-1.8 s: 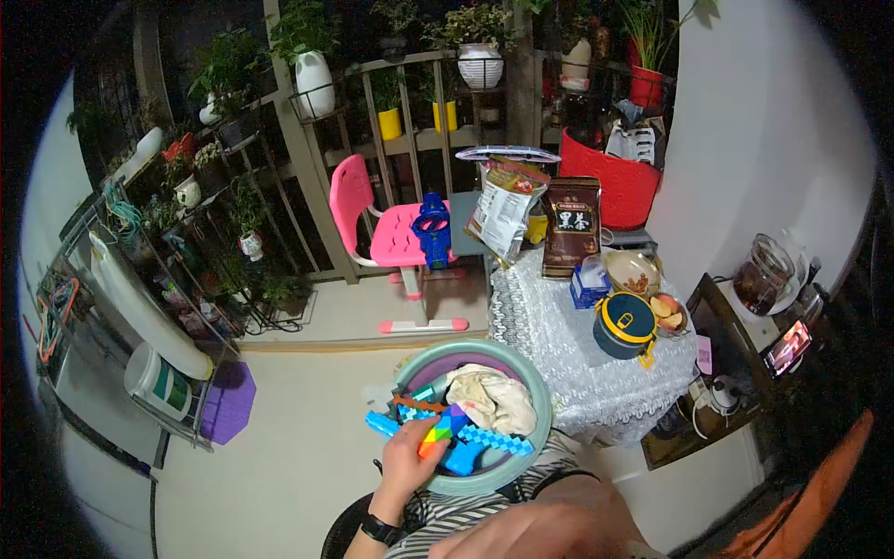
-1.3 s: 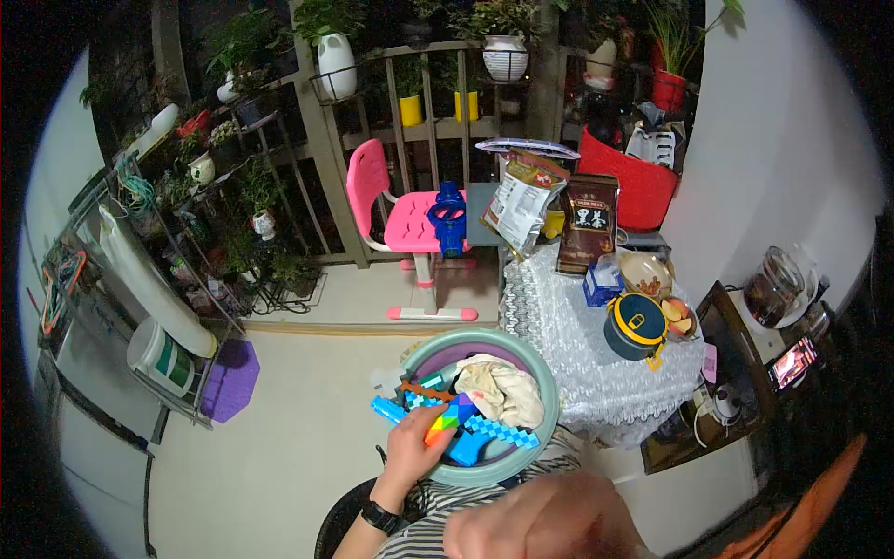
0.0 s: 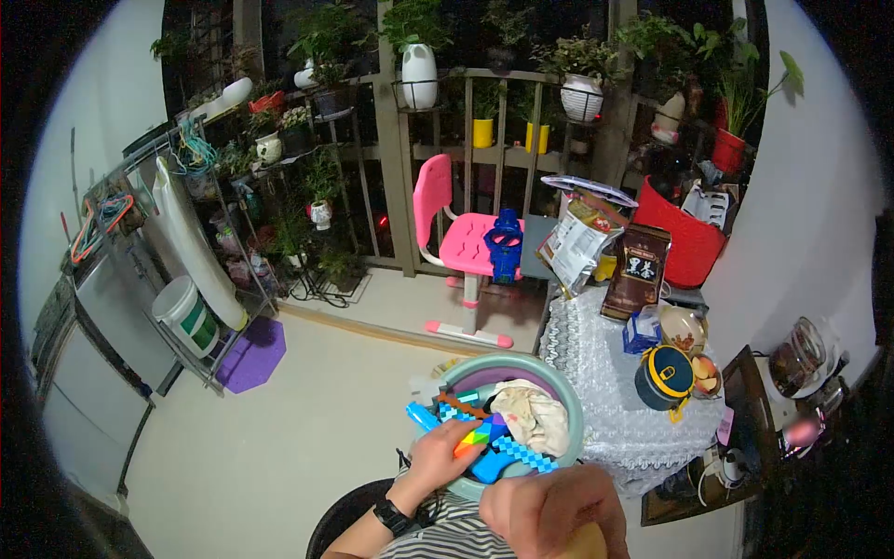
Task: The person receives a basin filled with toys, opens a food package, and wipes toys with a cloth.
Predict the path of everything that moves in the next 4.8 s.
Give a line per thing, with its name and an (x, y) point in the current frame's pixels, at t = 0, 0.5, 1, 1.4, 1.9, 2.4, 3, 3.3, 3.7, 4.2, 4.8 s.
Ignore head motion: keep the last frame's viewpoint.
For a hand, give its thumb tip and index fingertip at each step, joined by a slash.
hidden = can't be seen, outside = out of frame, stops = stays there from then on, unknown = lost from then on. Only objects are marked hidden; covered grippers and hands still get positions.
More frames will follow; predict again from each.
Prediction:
apple slice: (587, 542) (572, 545) (556, 552) stops
right hand: outside/(538, 555) outside/(512, 557) outside outside outside outside outside outside outside outside outside

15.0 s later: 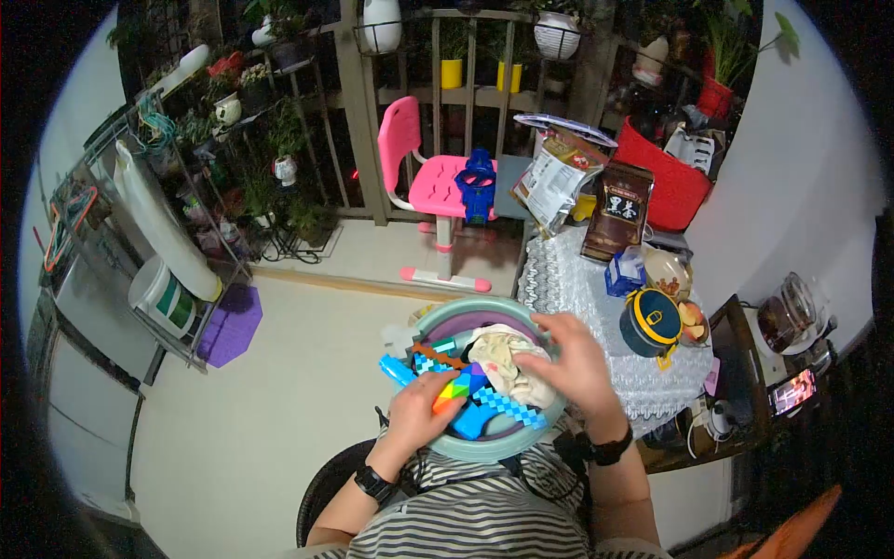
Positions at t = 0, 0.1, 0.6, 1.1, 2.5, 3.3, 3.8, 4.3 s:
rainbow snake puzzle toy: (460, 386) (462, 383) (468, 351) (474, 372) (434, 408) (498, 405) (470, 327) (511, 426)
white cloth: (507, 363) (505, 360) (557, 321) (507, 304) (493, 382) (539, 333) (449, 366) (547, 339)
left hand: (463, 400)/(455, 373) (463, 400)/(452, 371) (441, 383)/(441, 367) (443, 403)/(460, 401) (439, 387)/(435, 380) (472, 435)/(491, 399) (435, 376)/(461, 379) (466, 416)/(477, 376)
right hand: (519, 362)/(537, 332) (512, 372)/(525, 334) (541, 348)/(563, 338) (504, 318)/(515, 298) (432, 443)/(435, 387) (543, 343)/(552, 316) (459, 384)/(457, 366) (548, 337)/(556, 311)

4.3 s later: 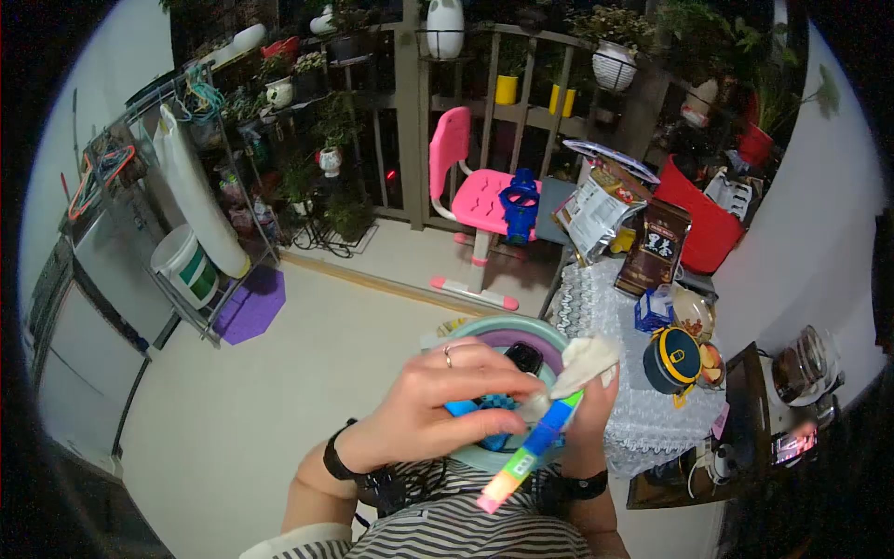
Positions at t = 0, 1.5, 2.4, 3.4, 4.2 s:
rainbow snake puzzle toy: (536, 444) (528, 451) (501, 407) (538, 316) (574, 346)
white cloth: (583, 365) (571, 376) (517, 339) (637, 425) (655, 443)
left hand: (521, 429)/(536, 393) outside (502, 371)/(512, 357) (529, 340)/(527, 302) (577, 359)/(565, 336)
right hand: (584, 363)/(594, 339) (577, 371)/(584, 347) (514, 365)/(519, 332) (690, 411)/(680, 389) (711, 439)/(702, 417)

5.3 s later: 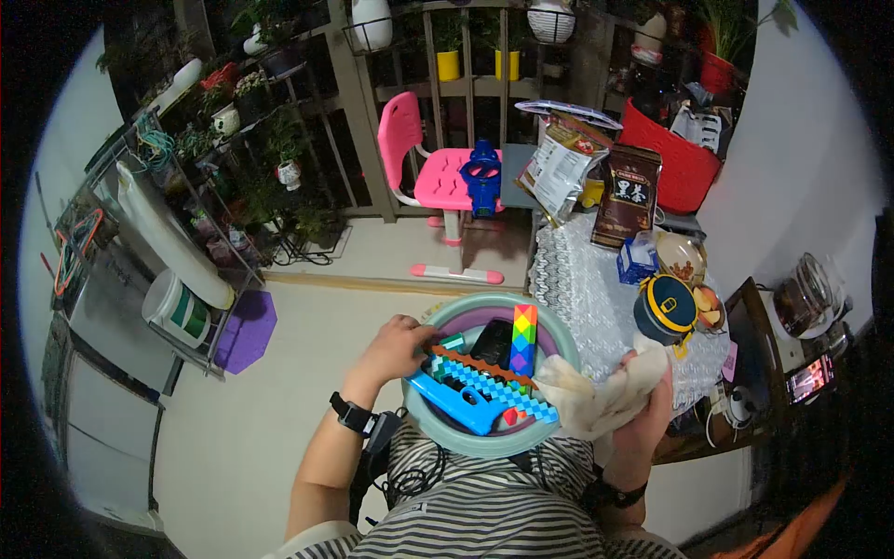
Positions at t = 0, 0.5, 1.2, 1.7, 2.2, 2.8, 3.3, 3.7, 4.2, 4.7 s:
white cloth: (603, 394) (595, 381) (518, 355) (644, 293) (469, 362) (514, 313) (483, 353) (570, 353) (546, 339) (558, 323)
brown pixel toy tool with gray head: (478, 363) (437, 297) (558, 333) (507, 341) (551, 309) (422, 251) (303, 208) (488, 261) (574, 269) (504, 371)
left hand: (417, 356)/(437, 332) (401, 338)/(399, 325) (492, 398)/(497, 418) (462, 402)/(467, 421) (470, 401)/(478, 426) (493, 369)/(487, 339) (421, 312)/(412, 297) (490, 373)/(502, 368) (513, 413)/(518, 423) (512, 414)/(519, 423)
right hand: (663, 370)/(649, 346) (633, 356)/(616, 335) (527, 333)/(516, 330) (690, 279)/(669, 257) (491, 367)/(494, 347) (546, 294)/(531, 259) (538, 390)/(530, 347) (552, 314)/(506, 292) (575, 288)/(547, 287) (573, 291)/(557, 274)

